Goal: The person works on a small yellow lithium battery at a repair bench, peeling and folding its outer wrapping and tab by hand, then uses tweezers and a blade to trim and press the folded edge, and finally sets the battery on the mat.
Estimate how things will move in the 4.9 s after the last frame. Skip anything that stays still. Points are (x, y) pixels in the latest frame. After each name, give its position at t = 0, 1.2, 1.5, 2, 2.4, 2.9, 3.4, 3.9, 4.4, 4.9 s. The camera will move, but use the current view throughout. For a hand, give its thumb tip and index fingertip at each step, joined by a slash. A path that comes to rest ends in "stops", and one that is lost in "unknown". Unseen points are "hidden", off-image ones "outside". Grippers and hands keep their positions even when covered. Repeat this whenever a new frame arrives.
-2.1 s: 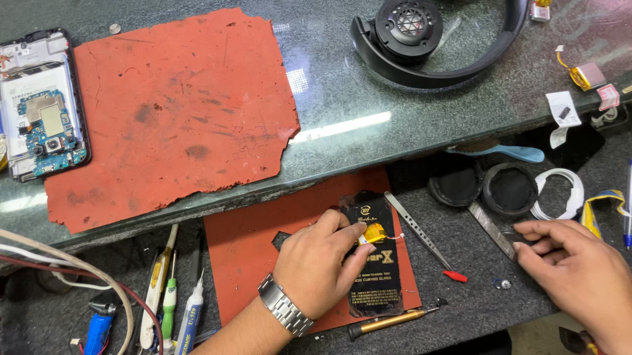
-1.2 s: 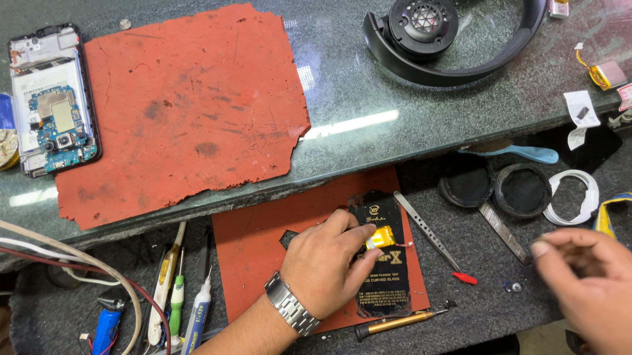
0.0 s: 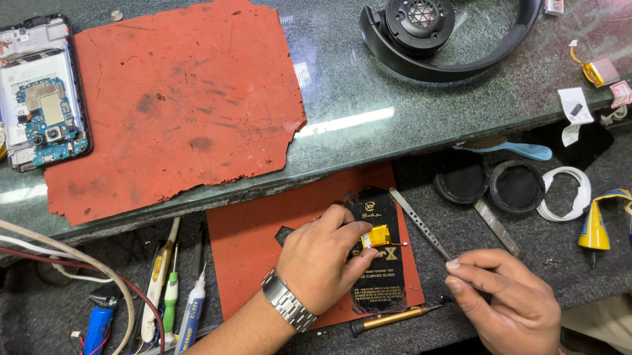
small thin metal blade: hidden (476, 268) (467, 255) (489, 285) (523, 250) (471, 257) (456, 262) (471, 253) (474, 253) (456, 255)
left hand: (373, 254)/(367, 229) (375, 259)/(370, 231) (374, 257)/(368, 231) (376, 257)/(371, 232) (376, 258)/(372, 230) (376, 258)/(369, 234) (379, 260)/(376, 218) (375, 257)/(370, 235) (372, 257)/(374, 242) (372, 257)/(370, 241)
right hand: (452, 283)/(454, 266) (482, 289)/(486, 281) (471, 279)/(483, 268) (468, 287)/(476, 275) (529, 259)/(527, 248) (470, 260)/(483, 261) (456, 267)/(469, 250) (482, 258)/(486, 228) (485, 256)/(489, 231) (465, 257)/(457, 228)

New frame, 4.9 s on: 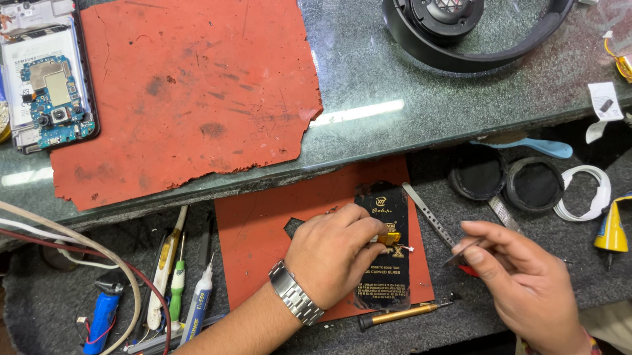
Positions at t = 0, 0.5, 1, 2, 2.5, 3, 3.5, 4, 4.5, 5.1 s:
small thin metal blade: (463, 252) (419, 228) (415, 226) (416, 227) (417, 226) (453, 225) stops
right hand: (473, 255)/(465, 225) (427, 235)/(421, 202) (422, 232)/(412, 205) (418, 237)/(410, 203) (423, 237)/(423, 199) (553, 305)/outside (618, 340)/outside (544, 251)/(604, 212) (452, 230)/(460, 222) (508, 216)/(520, 197)

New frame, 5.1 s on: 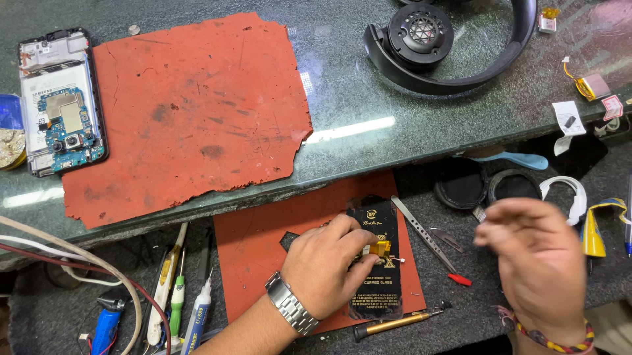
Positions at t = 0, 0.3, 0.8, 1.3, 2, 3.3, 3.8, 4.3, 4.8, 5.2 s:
small yellow lithium battery: (378, 248) (377, 248) (377, 247) (379, 247) (380, 252) (377, 268) (376, 268) (377, 272) (380, 273) (381, 276)
small thin metal blade: (446, 239) (446, 239) (445, 239) (419, 252) (406, 239) (405, 247) (406, 247) (407, 252) (409, 254) (409, 258)
left hand: (372, 260)/(369, 244) (372, 260)/(369, 243) (375, 263)/(373, 239) (381, 265)/(367, 248) (376, 266)/(371, 247) (374, 274)/(371, 252) (375, 274)/(371, 252) (377, 277)/(375, 258) (380, 278)/(378, 258) (382, 282)/(381, 262)
right hand: (495, 226)/(505, 207) (444, 245)/(456, 230) (446, 243)/(453, 236) (421, 263)/(417, 245) (419, 235)/(405, 231) (422, 248)/(407, 241) (421, 247)/(406, 241) (418, 252)/(404, 247) (417, 252)/(404, 251) (418, 257)/(406, 256)

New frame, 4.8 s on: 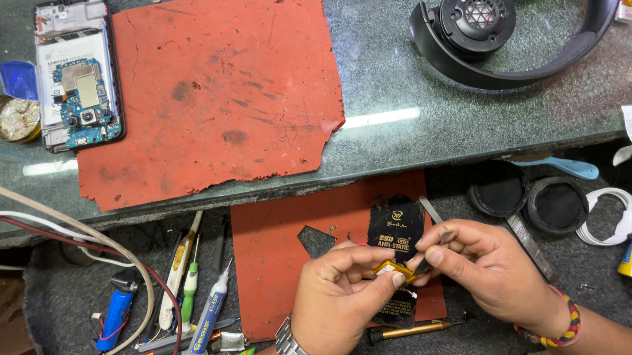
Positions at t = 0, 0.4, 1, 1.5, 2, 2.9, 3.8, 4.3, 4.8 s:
small thin metal blade: (431, 257) (431, 262) (426, 272) (434, 264) (433, 271) (432, 267) (427, 281) (443, 256) (434, 263)
left hand: (395, 277)/(395, 256) (397, 281)/(397, 260) (397, 281)/(397, 263) (400, 284)/(400, 265) (403, 287)/(403, 268) (399, 284)/(398, 264) (400, 285)/(402, 264) (392, 276)/(387, 255) (393, 276)/(376, 268)
right hand: (435, 253)/(420, 250) (436, 258)/(422, 256) (436, 271)/(423, 265) (442, 257)/(428, 253) (444, 269)/(431, 261) (446, 260)/(430, 253) (444, 292)/(439, 280) (460, 254)/(447, 243) (449, 268)/(462, 252)

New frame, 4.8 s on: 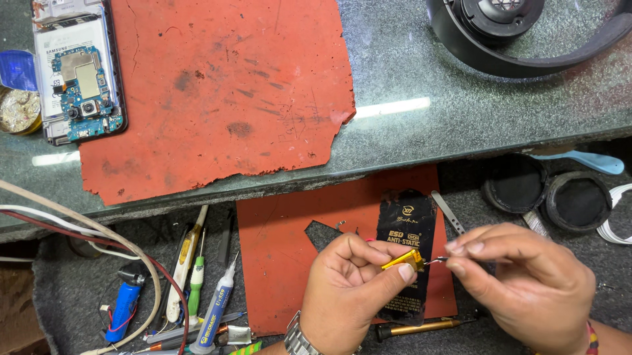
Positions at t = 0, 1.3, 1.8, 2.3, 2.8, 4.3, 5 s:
small yellow lithium battery: (405, 262) (418, 267) (420, 267) (417, 265) (416, 264) (416, 267) (400, 251)
small thin metal blade: (443, 258) (438, 263) (438, 265) (438, 267) (436, 267) (434, 271) (434, 263)
left hand: (401, 270)/(384, 262) (417, 283)/(400, 275) (418, 285)/(402, 278) (414, 283)/(400, 276) (414, 283)/(397, 276) (410, 286)/(394, 276) (395, 261)/(394, 237)
right hand: (459, 264)/(474, 248) (443, 271)/(472, 272) (440, 274)/(472, 280) (437, 272)/(468, 283) (436, 275)/(469, 286) (431, 284)/(463, 288) (451, 275)/(448, 258)

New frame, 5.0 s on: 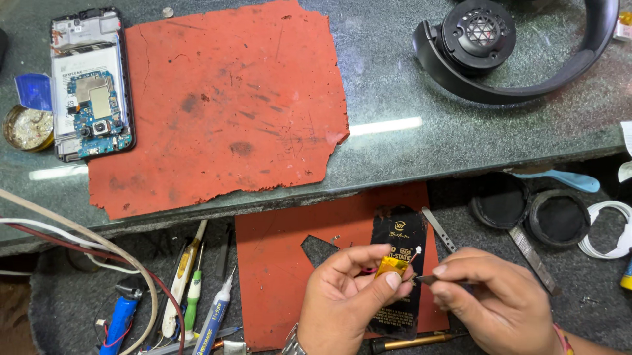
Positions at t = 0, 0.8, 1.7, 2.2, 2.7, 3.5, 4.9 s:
small yellow lithium battery: (393, 267) (409, 274) (411, 284) (411, 286) (411, 286) (408, 279) (407, 279)
left hand: (389, 277)/(388, 253) (389, 278)/(396, 274) (398, 295)/(417, 259) (403, 298)/(419, 265) (404, 297)/(419, 264) (400, 293)/(412, 258) (401, 291)/(412, 259)
right hand: (443, 291)/(440, 274) (432, 290)/(427, 274) (436, 293)/(440, 277) (431, 291)/(439, 277) (430, 295)/(438, 281) (434, 285)/(431, 261) (429, 292)/(428, 275)

